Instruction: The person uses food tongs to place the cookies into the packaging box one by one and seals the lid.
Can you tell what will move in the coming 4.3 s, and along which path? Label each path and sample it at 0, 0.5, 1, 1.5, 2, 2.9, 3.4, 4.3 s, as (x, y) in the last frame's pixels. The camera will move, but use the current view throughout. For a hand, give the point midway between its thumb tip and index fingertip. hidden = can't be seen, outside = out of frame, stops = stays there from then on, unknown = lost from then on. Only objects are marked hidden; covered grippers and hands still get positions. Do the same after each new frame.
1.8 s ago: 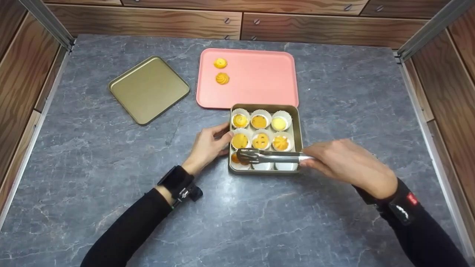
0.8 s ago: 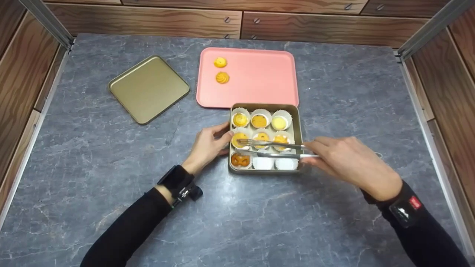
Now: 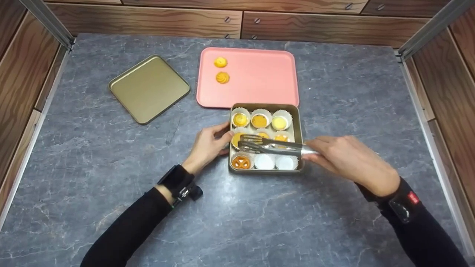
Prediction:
metal food tongs: (297, 149) (298, 108) (280, 88) (265, 82) (262, 81) (265, 82) (271, 84) (293, 99)
swirl cookie: (223, 77) (223, 77) (223, 77) (223, 77) (223, 76) (226, 75) (233, 75) (248, 85)
right hand: (310, 157) (310, 120) (290, 100) (275, 94) (270, 93) (273, 94) (279, 98) (299, 110)

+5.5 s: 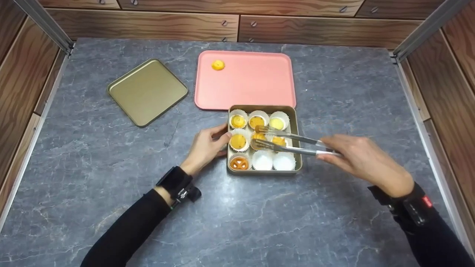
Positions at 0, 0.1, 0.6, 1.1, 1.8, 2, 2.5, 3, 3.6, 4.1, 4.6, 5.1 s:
metal food tongs: (313, 147) (313, 150) (315, 159) (314, 160) (313, 160) (313, 155) (298, 125) (288, 100) (269, 79) (257, 72) (250, 71) (249, 70)
swirl cookie: (258, 137) (258, 143) (262, 157) (261, 159) stops
right hand: (323, 155) (323, 157) (326, 166) (324, 166) (323, 167) (322, 161) (307, 133) (295, 108) (279, 92) (266, 84) (259, 84) (258, 83)

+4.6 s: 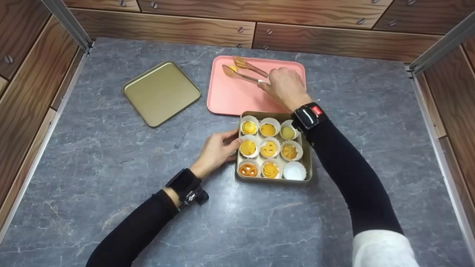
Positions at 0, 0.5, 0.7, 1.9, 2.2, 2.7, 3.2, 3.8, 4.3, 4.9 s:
metal food tongs: (264, 78) (262, 77) (265, 79) (267, 78) (269, 81) (273, 82) (279, 83) (317, 110) (347, 137) (360, 166)
round yellow cookie: (232, 69) (233, 69) (236, 70) (235, 71) (235, 70) (235, 70) (239, 67) (266, 86) (290, 111) (295, 152)
right hand: (272, 91) (271, 91) (274, 91) (276, 93) (277, 94) (280, 95) (287, 96) (322, 123) (353, 147) (370, 173)

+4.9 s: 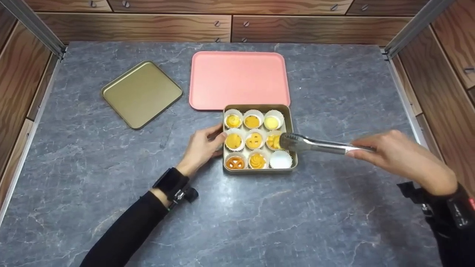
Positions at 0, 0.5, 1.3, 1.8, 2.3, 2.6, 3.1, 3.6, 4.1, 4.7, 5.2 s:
metal food tongs: (342, 149) (346, 153) (347, 148) hidden (372, 117) (356, 116) (350, 123) (347, 128) stops
round yellow cookie: (281, 142) (280, 159) (278, 162) stops
right hand: (351, 155) (355, 164) (342, 163) (347, 155) (349, 125) (352, 123) (347, 130) (344, 139) (345, 129) (326, 123) (316, 129)

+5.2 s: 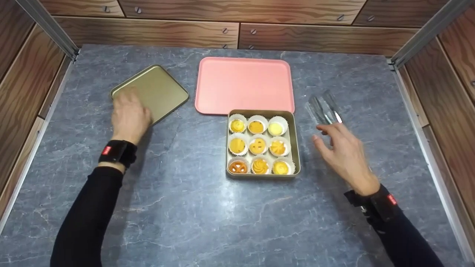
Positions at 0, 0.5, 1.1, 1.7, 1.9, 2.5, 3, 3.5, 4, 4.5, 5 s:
square gold tin lid: (150, 96) (149, 97) (144, 94) (200, 77) (222, 76) (274, 110) (270, 132) (266, 134) (265, 139) (264, 142) (264, 143)
left hand: (150, 103) (130, 109) (136, 109) (178, 95) (197, 94) (234, 115) (237, 130) (233, 126) (237, 133) (237, 137) (237, 139)
right hand: (320, 136) (317, 138) (319, 139) (313, 140) (310, 137) (311, 120) (309, 132) (305, 137) (303, 137) stops

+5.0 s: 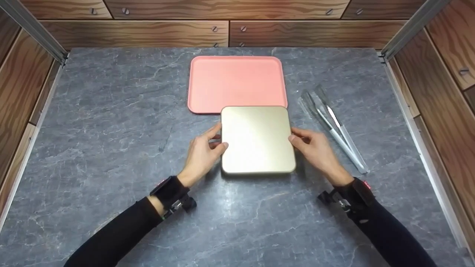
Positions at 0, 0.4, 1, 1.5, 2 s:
left hand: (231, 137) (231, 136) (236, 127) (245, 125) (251, 127)
right hand: (296, 136) (295, 135) (290, 141) (287, 139) (272, 121)

